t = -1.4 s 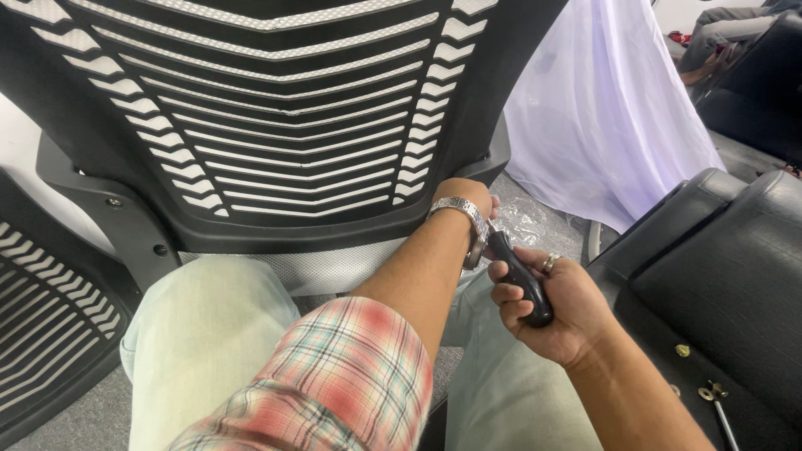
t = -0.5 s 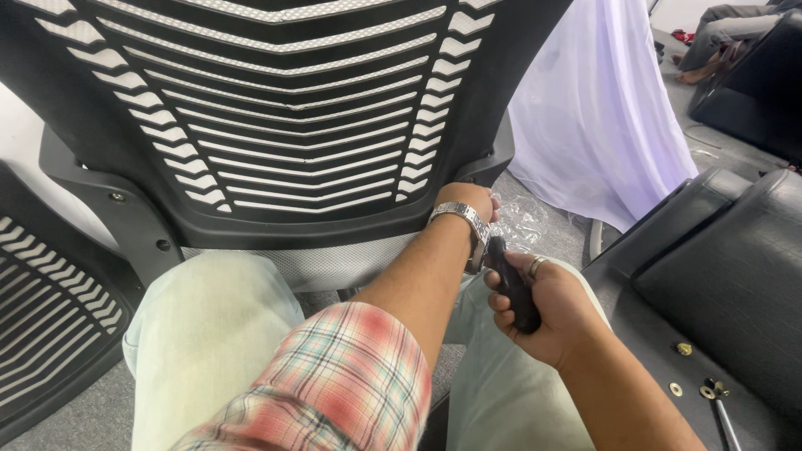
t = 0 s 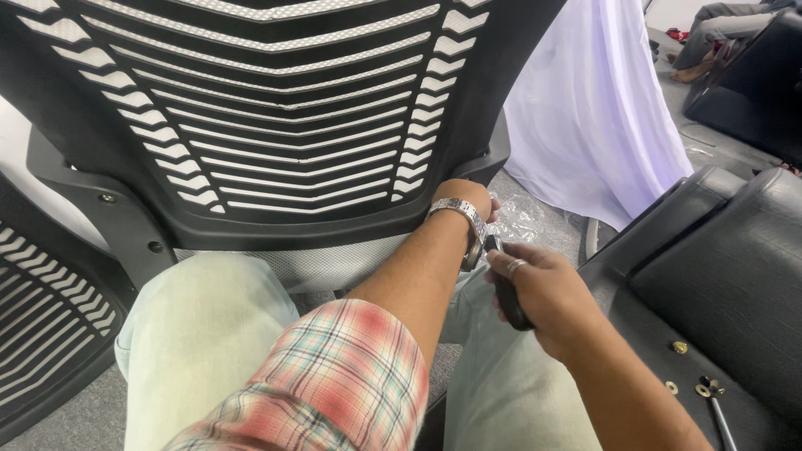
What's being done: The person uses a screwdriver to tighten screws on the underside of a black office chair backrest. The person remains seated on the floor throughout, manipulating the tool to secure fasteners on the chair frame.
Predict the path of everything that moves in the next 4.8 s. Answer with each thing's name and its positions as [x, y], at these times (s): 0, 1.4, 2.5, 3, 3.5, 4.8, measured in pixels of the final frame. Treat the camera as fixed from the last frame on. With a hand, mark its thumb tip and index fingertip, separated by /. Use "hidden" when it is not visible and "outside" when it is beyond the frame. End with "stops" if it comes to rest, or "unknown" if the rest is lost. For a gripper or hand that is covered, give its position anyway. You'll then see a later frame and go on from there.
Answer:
right hand: [494, 252]/[486, 252] [496, 256]/[500, 246] [517, 251]/[493, 263] [494, 259]/[490, 264] [510, 256]/[488, 265] [518, 248]/[490, 257]

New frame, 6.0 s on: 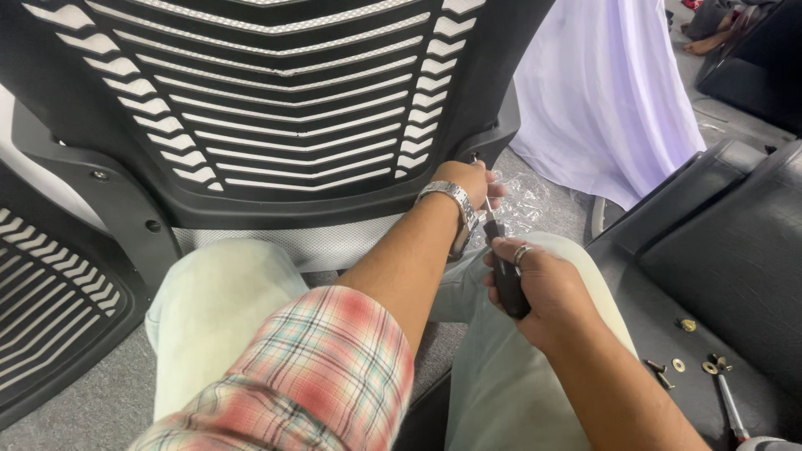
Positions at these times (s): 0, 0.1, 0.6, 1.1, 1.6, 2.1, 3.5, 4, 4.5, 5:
black-handled screwdriver: [497, 243] [497, 243] [498, 242] [504, 242] [505, 241] [505, 236] stops
left hand: [481, 163]/[497, 179] [485, 166]/[496, 183] [483, 169]/[498, 181] [480, 170]/[495, 180] [484, 166]/[496, 176] [485, 170]/[497, 179] [488, 199]/[490, 201] [492, 168]/[501, 182] stops
right hand: [504, 243]/[494, 248] [492, 245]/[494, 242] [511, 235]/[483, 243] [518, 229]/[498, 240] [514, 237]/[496, 252] [519, 231]/[482, 234] [522, 234]/[500, 241] [501, 245]/[514, 229] [529, 231]/[497, 234] [511, 240]/[494, 244]

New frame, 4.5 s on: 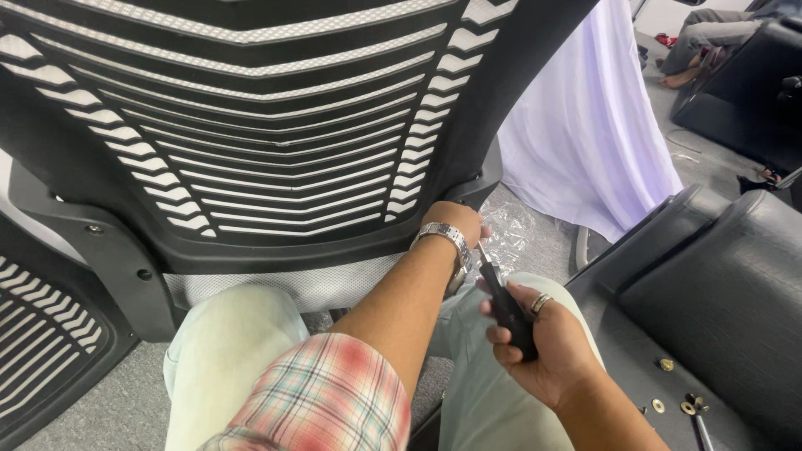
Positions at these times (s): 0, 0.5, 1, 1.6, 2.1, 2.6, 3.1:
left hand: [478, 213]/[486, 228] [478, 217]/[485, 229] [478, 227]/[475, 239] [476, 216]/[487, 225] [475, 227]/[481, 231] [476, 218]/[486, 234] [456, 209]/[457, 230]
right hand: [516, 285]/[485, 285] [499, 291]/[483, 293] [510, 288]/[478, 292] [500, 288]/[486, 295] [493, 290]/[494, 273] [508, 286]/[476, 285] [506, 292]/[494, 296]

